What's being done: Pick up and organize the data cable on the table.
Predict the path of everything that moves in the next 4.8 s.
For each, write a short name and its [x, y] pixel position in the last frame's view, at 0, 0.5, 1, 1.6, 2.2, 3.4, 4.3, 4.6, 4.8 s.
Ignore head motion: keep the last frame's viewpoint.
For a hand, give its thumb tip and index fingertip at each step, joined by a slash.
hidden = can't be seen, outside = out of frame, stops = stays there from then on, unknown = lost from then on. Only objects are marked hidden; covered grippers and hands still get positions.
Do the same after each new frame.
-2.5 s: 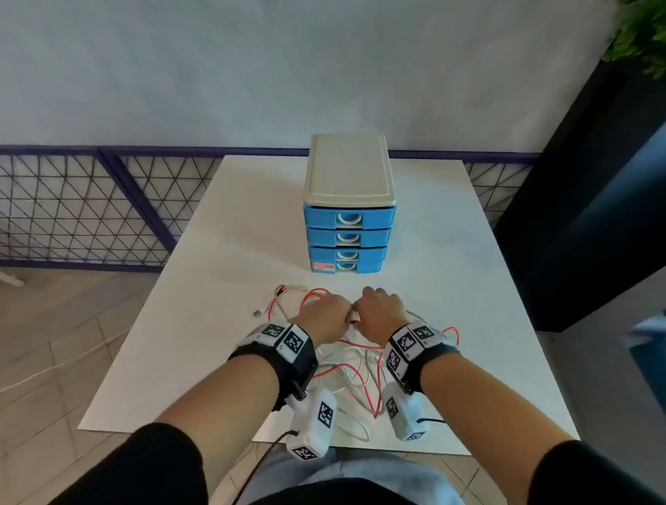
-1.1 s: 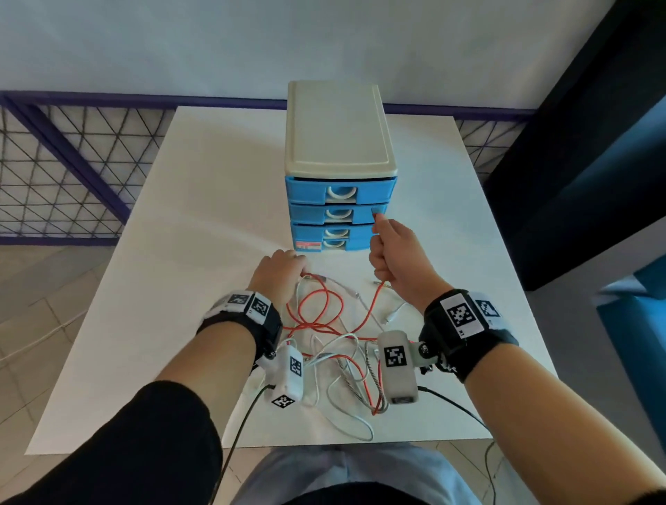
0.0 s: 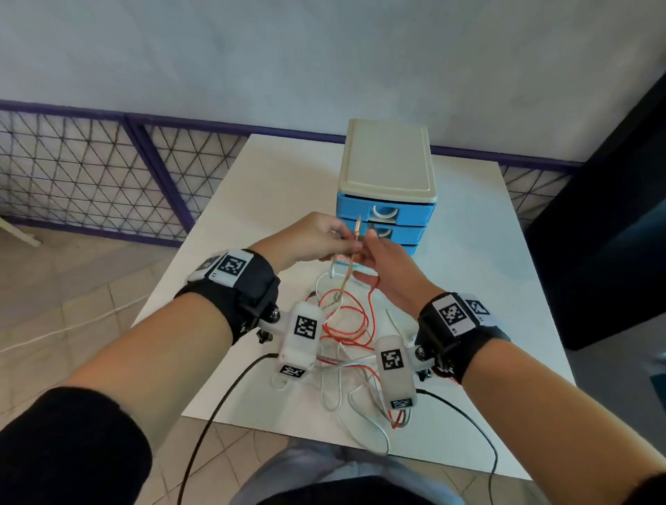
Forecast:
bunch of red and white data cables: [352, 323] [353, 330] [354, 332] [358, 346] [358, 331] [355, 317] [360, 313] [362, 308] [364, 306]
left hand: [362, 246]/[353, 247] [354, 248]/[350, 234] [373, 282]/[371, 258] [411, 269]/[399, 284] [318, 280]/[303, 287] [349, 386]/[331, 367] [365, 262]/[371, 276] [385, 247]/[390, 250] [395, 251]/[396, 250]
right hand: [367, 230]/[349, 241] [420, 232]/[407, 241] [404, 231]/[384, 242] [457, 205]/[438, 220] [465, 222]/[454, 232] [409, 212]/[409, 240] [418, 233]/[404, 235] [410, 235]/[391, 227] [394, 233]/[379, 232]

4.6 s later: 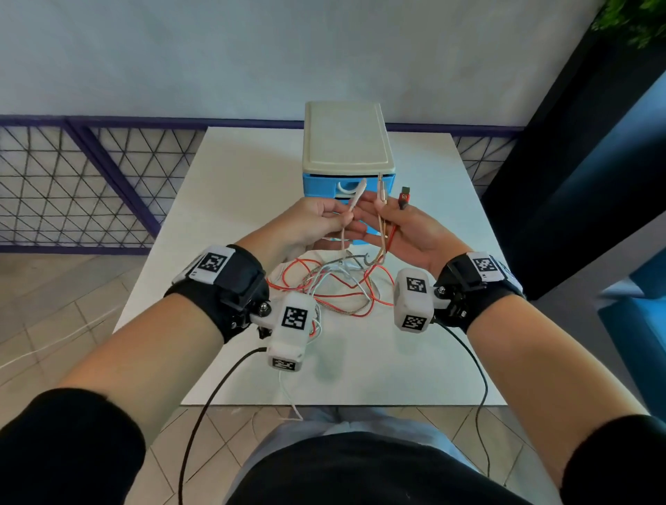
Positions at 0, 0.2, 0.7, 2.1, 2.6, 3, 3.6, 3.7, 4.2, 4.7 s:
bunch of red and white data cables: [338, 276] [340, 274] [345, 278] [347, 274] [347, 262] [345, 277] [334, 276] [333, 277] [337, 277] [338, 287]
left hand: [352, 217]/[358, 219] [362, 220]/[363, 219] [381, 228]/[360, 222] [344, 246]/[328, 235] [325, 302]/[335, 297] [370, 236]/[365, 244] [281, 185]/[287, 190] [283, 195]/[287, 206] [358, 213]/[354, 228] [314, 189]/[326, 204]
right hand: [374, 204]/[356, 199] [359, 203]/[346, 204] [378, 175]/[367, 185] [420, 156]/[413, 159] [406, 170]/[398, 177] [371, 199]/[373, 213] [372, 214]/[382, 234] [370, 211]/[378, 229] [356, 205]/[359, 226] [389, 198]/[385, 215]

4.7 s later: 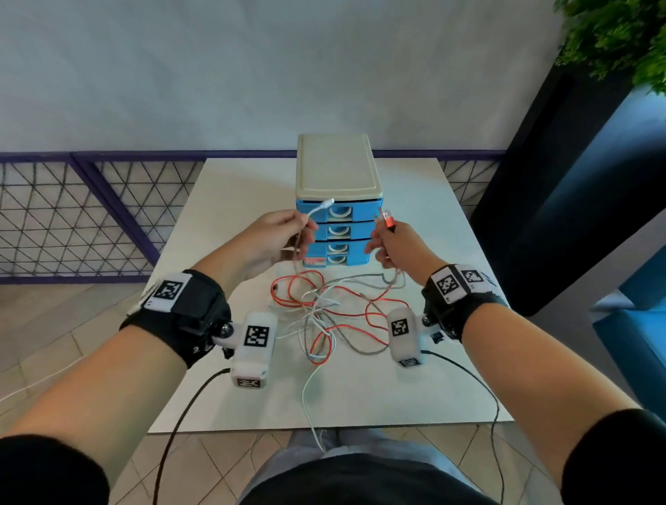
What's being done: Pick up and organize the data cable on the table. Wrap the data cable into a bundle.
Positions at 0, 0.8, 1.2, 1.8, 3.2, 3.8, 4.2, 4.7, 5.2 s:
bunch of red and white data cables: [331, 307] [337, 305] [335, 301] [311, 299] [327, 283] [328, 268] [341, 279] [322, 265] [310, 218]
left hand: [306, 215]/[317, 228] [357, 221]/[372, 226] [363, 272]/[344, 283] [278, 297]/[269, 302] [318, 270]/[310, 235] [274, 250]/[273, 249] [307, 265]/[303, 255] [285, 240]/[286, 240] [265, 170]/[270, 163]
right hand: [377, 221]/[374, 237] [342, 195]/[329, 215] [392, 156]/[383, 177] [457, 148]/[446, 173] [330, 241]/[342, 253] [363, 237]/[370, 252] [343, 238]/[352, 250] [365, 235]/[375, 248] [366, 204]/[367, 222]

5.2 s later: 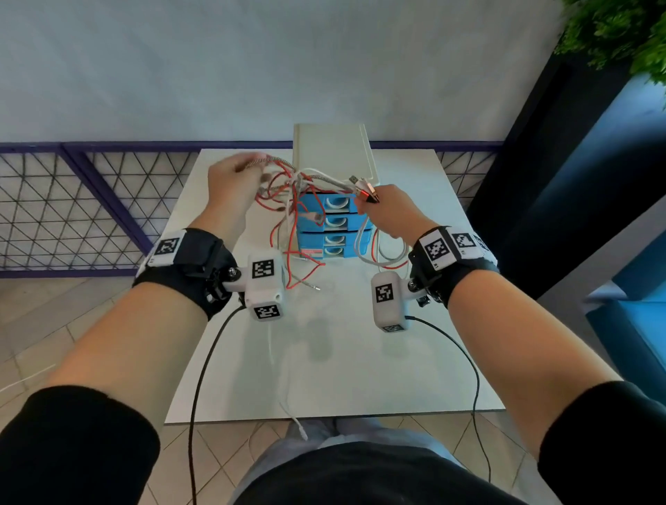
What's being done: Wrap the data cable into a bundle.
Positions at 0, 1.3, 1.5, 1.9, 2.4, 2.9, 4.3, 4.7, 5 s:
bunch of red and white data cables: [307, 208] [319, 231] [320, 232] [325, 245] [338, 247] [347, 272] [322, 263] [326, 259] [323, 264]
left hand: [261, 159]/[265, 153] [270, 205]/[271, 220] [254, 207]/[264, 212] [293, 245]/[288, 207] [241, 231]/[249, 247] [332, 265]/[326, 259] [280, 239]/[283, 245] [295, 247]/[296, 252] [294, 247]/[284, 246]
right hand: [363, 195]/[365, 213] [375, 215]/[380, 228] [384, 216]/[391, 227] [374, 218]/[383, 228] [402, 227]/[410, 240] [374, 239]/[377, 247] [377, 234]/[385, 246] [392, 228]/[398, 241] [381, 226]/[387, 237]

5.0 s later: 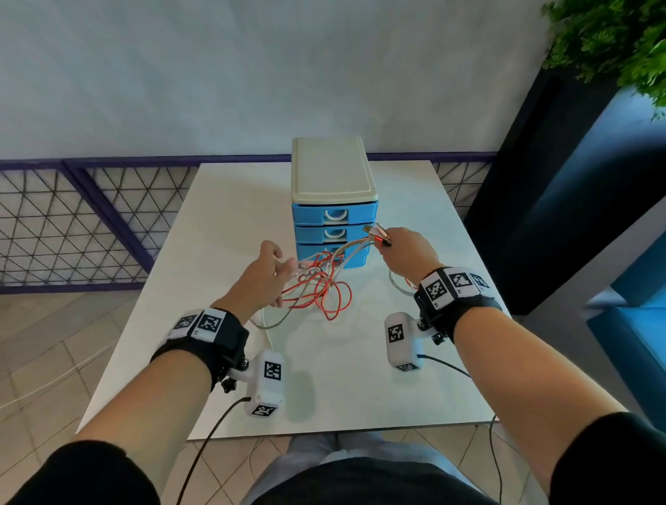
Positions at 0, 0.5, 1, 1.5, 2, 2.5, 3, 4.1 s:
bunch of red and white data cables: [323, 276] [315, 262] [312, 258] [305, 267] [318, 273] [319, 272] [324, 296] [319, 288]
left hand: [294, 259]/[284, 258] [281, 240]/[275, 263] [272, 223]/[264, 242] [251, 214]/[263, 229] [289, 252]/[279, 267] [283, 271]/[266, 291] [347, 259]/[338, 238] [374, 247]/[367, 274]
right hand: [380, 237]/[386, 248] [390, 228]/[392, 241] [386, 224]/[394, 241] [365, 240]/[372, 255] [384, 231]/[392, 240] [395, 227]/[397, 235] [339, 252]/[357, 253] [380, 163]/[376, 189]

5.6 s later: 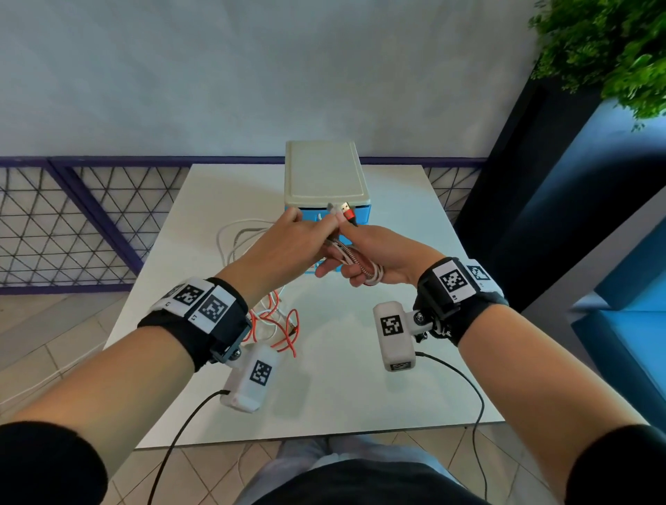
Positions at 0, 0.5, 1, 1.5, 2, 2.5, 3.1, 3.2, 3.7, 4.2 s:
bunch of red and white data cables: [312, 276] [296, 291] [296, 292] [301, 297] [318, 288] [338, 259] [337, 279] [333, 279] [329, 271] [325, 272]
left hand: [331, 240]/[329, 234] [322, 264]/[310, 234] [317, 258]/[314, 265] [321, 259]/[299, 281] [331, 240]/[330, 262] [365, 254]/[359, 267] [329, 306]/[332, 294] [323, 301]/[325, 291] [294, 259]/[306, 277] [294, 234]/[299, 241]
right hand: [336, 208]/[319, 248] [328, 270]/[323, 262] [323, 268]/[318, 266] [344, 250]/[338, 258] [355, 215]/[344, 241] [349, 211]/[352, 229] [397, 182]/[393, 206] [404, 175]/[400, 199] [401, 146]/[399, 178] [345, 187]/[359, 212]

